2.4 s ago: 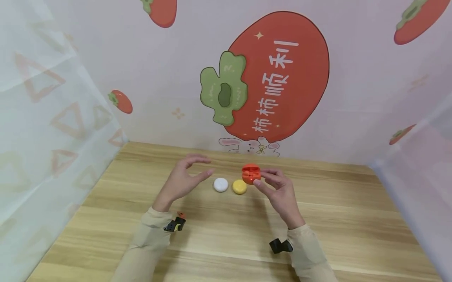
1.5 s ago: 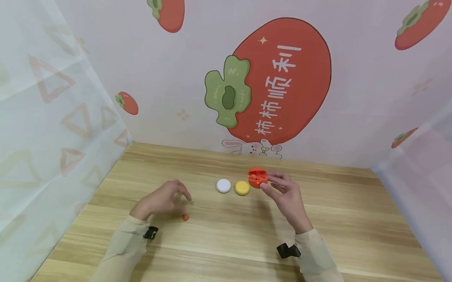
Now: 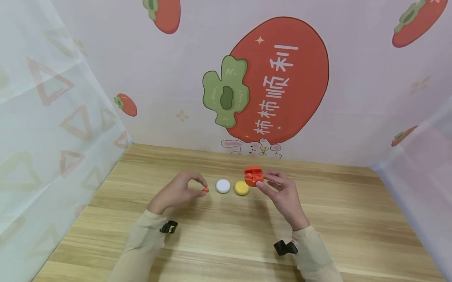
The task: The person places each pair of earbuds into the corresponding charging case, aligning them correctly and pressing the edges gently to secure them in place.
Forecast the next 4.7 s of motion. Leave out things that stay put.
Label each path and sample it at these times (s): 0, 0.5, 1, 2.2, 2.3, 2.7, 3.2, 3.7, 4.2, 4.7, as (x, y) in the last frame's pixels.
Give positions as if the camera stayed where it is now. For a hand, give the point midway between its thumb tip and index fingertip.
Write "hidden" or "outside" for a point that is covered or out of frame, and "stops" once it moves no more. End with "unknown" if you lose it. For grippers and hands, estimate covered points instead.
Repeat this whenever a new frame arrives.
red round earbud charging case: (254, 177) (252, 177) (251, 177) (250, 178) (250, 178) (248, 179) (246, 181) stops
small red earbud: (206, 190) (226, 178) (229, 169) (230, 167) (230, 167) (234, 168) (242, 173) (243, 175) hidden hidden
left hand: (206, 193) (226, 182) (232, 171) (231, 169) (232, 169) (236, 169) (244, 174) (245, 175) (246, 178) (247, 182)
right hand: (258, 181) (256, 181) (255, 181) (254, 182) (254, 182) (252, 183) (248, 184) stops

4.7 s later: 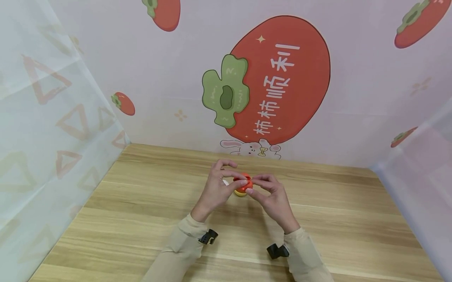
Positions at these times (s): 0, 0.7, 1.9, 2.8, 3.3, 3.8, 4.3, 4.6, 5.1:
red round earbud charging case: (244, 184) (245, 182) (247, 183) (249, 181) (248, 181) (249, 184) (252, 185) (258, 184) (269, 185)
left hand: (247, 183) (238, 172) (243, 180) (245, 183) (244, 182) (245, 184) (247, 186) (238, 177) (209, 168)
right hand: (247, 187) (249, 186) (250, 185) (252, 184) (251, 186) (250, 187) (251, 189) (258, 187) (269, 187)

